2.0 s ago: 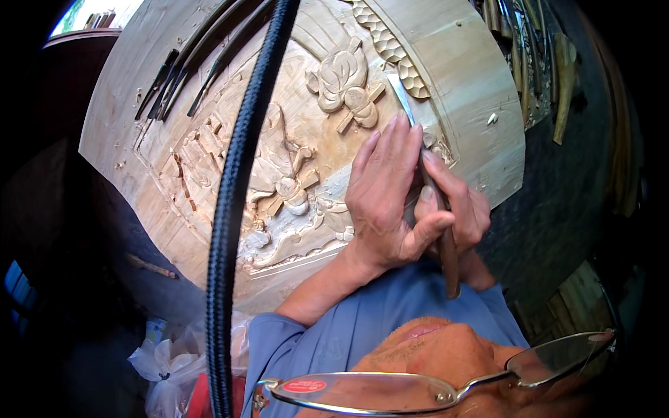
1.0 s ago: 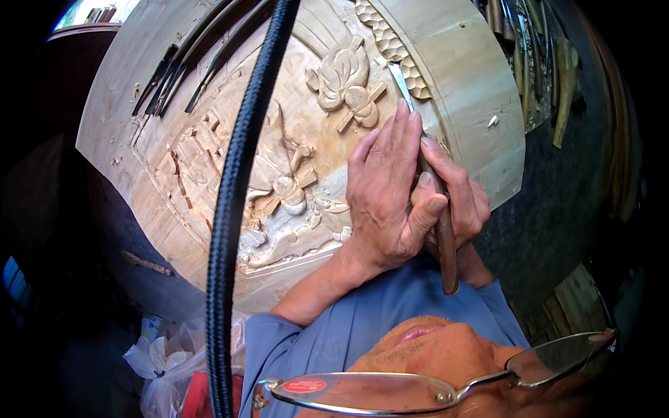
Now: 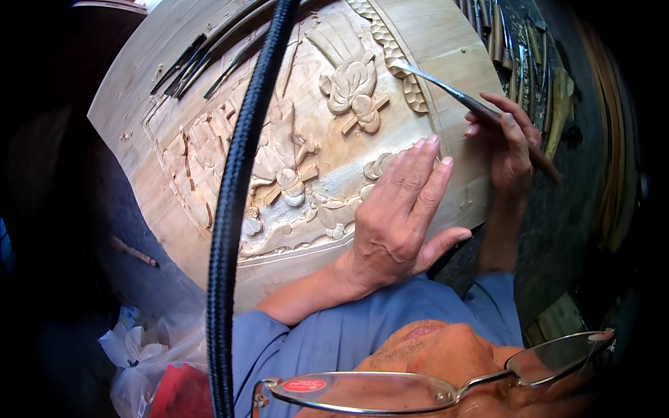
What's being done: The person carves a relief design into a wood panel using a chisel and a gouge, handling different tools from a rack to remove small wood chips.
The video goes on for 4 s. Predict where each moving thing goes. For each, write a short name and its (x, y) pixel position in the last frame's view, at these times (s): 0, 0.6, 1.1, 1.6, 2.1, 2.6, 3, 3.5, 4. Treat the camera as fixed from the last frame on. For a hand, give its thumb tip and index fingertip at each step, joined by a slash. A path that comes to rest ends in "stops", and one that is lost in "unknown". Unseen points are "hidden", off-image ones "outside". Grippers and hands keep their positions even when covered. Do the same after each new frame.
flat chisel with dark brown handle: (485, 113) (460, 90) (455, 90) (510, 73) (540, 90) (486, 26) (565, 68) (568, 80) (568, 80)
left hand: (466, 234)/(443, 152) (471, 206)/(437, 112) (471, 204)/(432, 109) (476, 215)/(464, 150) (447, 207)/(440, 165) (405, 206)/(397, 174) (407, 197)/(402, 173) stops
right hand: (511, 118)/(480, 98) (504, 111)/(474, 92) (495, 108)/(467, 91) (576, 109)/(523, 72) (563, 89)/(543, 73) (459, 30)/(479, 34) (541, 75)/(540, 80) (516, 63)/(522, 70) (513, 61)/(520, 66)

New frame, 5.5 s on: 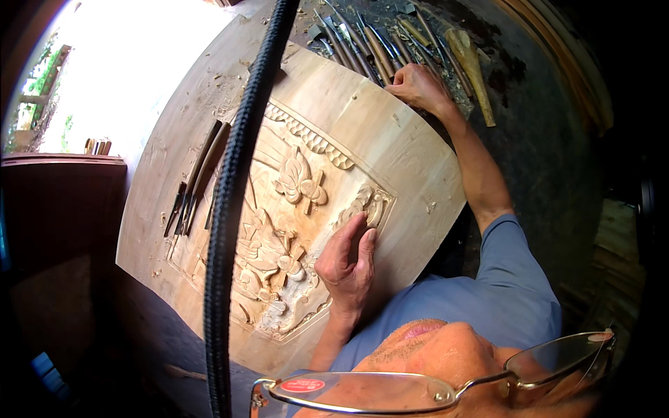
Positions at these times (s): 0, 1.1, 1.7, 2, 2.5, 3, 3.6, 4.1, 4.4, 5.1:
gouge with light tan handle: hidden hidden hidden hidden hidden hidden hidden hidden (451, 85) (329, 21)
left hand: (368, 231)/(358, 215) (366, 230)/(356, 215) (364, 230)/(355, 215) (365, 229)/(355, 214) (365, 230)/(355, 214) (365, 229)/(355, 214) (365, 231)/(355, 214) (366, 230)/(356, 215) (371, 229)/(359, 214) (380, 220)/(369, 209)
right hand: (386, 89)/(401, 90) (379, 99)/(396, 96) (407, 70)/(414, 73) (439, 78)/(446, 79) (432, 91)/(438, 91) (441, 79)/(445, 80) (428, 81)/(435, 80) (431, 81)/(443, 84) (445, 66)/(456, 71) (322, 30)/(297, 34)

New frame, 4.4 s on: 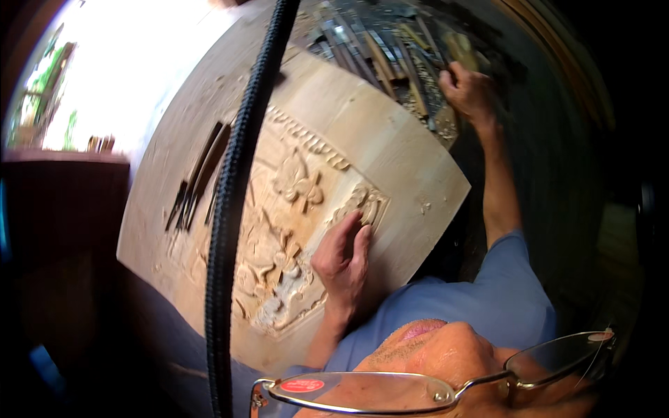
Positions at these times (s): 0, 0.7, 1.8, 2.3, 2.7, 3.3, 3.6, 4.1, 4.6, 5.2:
gouge with light tan handle: (452, 89) (332, 24) (464, 56) (340, 114) (286, 245) (286, 248) (286, 250) (291, 250) stops
left hand: (367, 228)/(356, 213) (377, 219)/(366, 207) (376, 224)/(368, 215) (364, 260)/(314, 219) (284, 291)/(283, 244) (288, 293)/(296, 244) (291, 284)/(296, 242) (294, 277)/(294, 241) (303, 270)/(295, 239) (312, 265)/(293, 238)
right hand: (445, 71)/(457, 75) (326, 33)/(302, 36) (454, 55)/(448, 48) (336, 117)/(326, 108) (274, 286)/(279, 252) (284, 300)/(290, 252) (284, 298)/(292, 251) (289, 296)/(293, 253) (294, 292)/(295, 253) (292, 288)/(296, 249)

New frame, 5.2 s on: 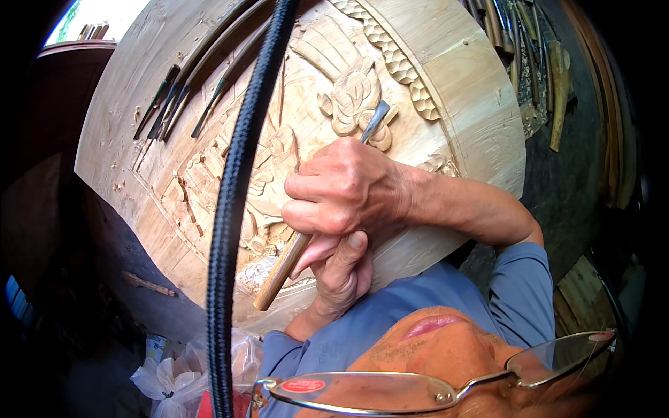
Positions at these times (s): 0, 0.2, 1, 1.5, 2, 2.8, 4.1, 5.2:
right hand: (306, 259)/(327, 208) (302, 258)/(325, 206) (304, 247)/(327, 197) (307, 262)/(327, 211) (304, 245)/(322, 205) (304, 250)/(325, 201) (297, 249)/(326, 203) (300, 223)/(325, 199)

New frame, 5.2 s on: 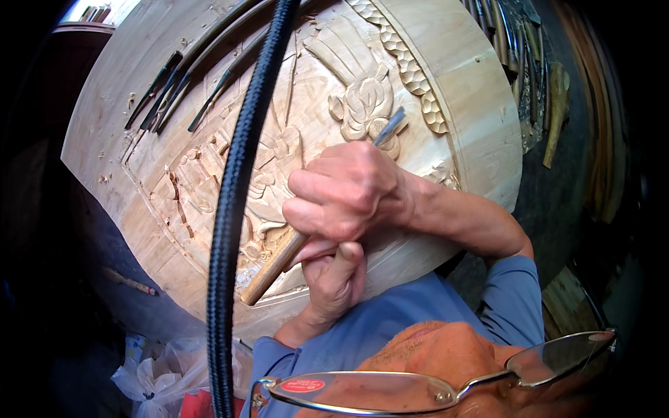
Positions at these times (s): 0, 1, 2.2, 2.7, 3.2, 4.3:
gouge with light tan handle: (325, 205) (341, 227) (452, 26) (558, 129) (505, 144) (496, 146)
left hand: (342, 252)/(333, 193) (298, 282)/(317, 214) (415, 257)/(399, 195) (426, 253)/(410, 201) (435, 254)/(424, 206) (430, 251)/(418, 205)
right hand: (300, 229)/(329, 206) (323, 241)/(334, 224) unknown

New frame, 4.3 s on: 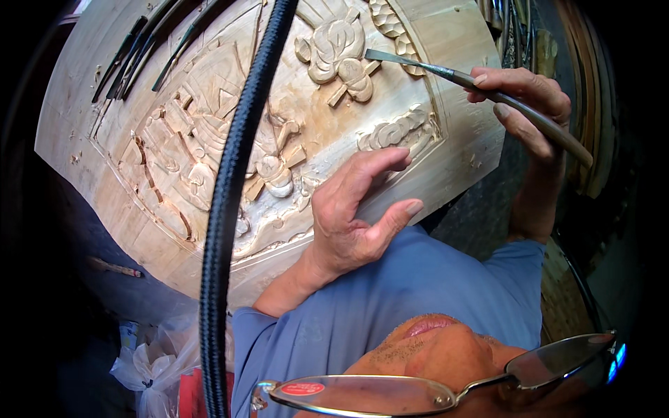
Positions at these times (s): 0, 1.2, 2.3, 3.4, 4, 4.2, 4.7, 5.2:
gouge with light tan handle: (486, 91) (483, 97) (508, 88) (554, 98) (251, 84) (246, 111) (253, 120) (253, 124)
left hand: (417, 204)/(402, 152) (417, 206)/(403, 153) (418, 212)/(403, 157) (417, 208)/(408, 157) (255, 172)/(241, 80) (238, 178)/(225, 99) (260, 206)/(241, 102) (275, 192)/(221, 115)
right hand: (506, 106)/(480, 78) (502, 117)/(481, 88) (497, 103)/(506, 81) (565, 114)/(559, 88) (177, 138)/(201, 94) (183, 182)/(198, 127) (212, 193)/(225, 133) (209, 205)/(235, 134)

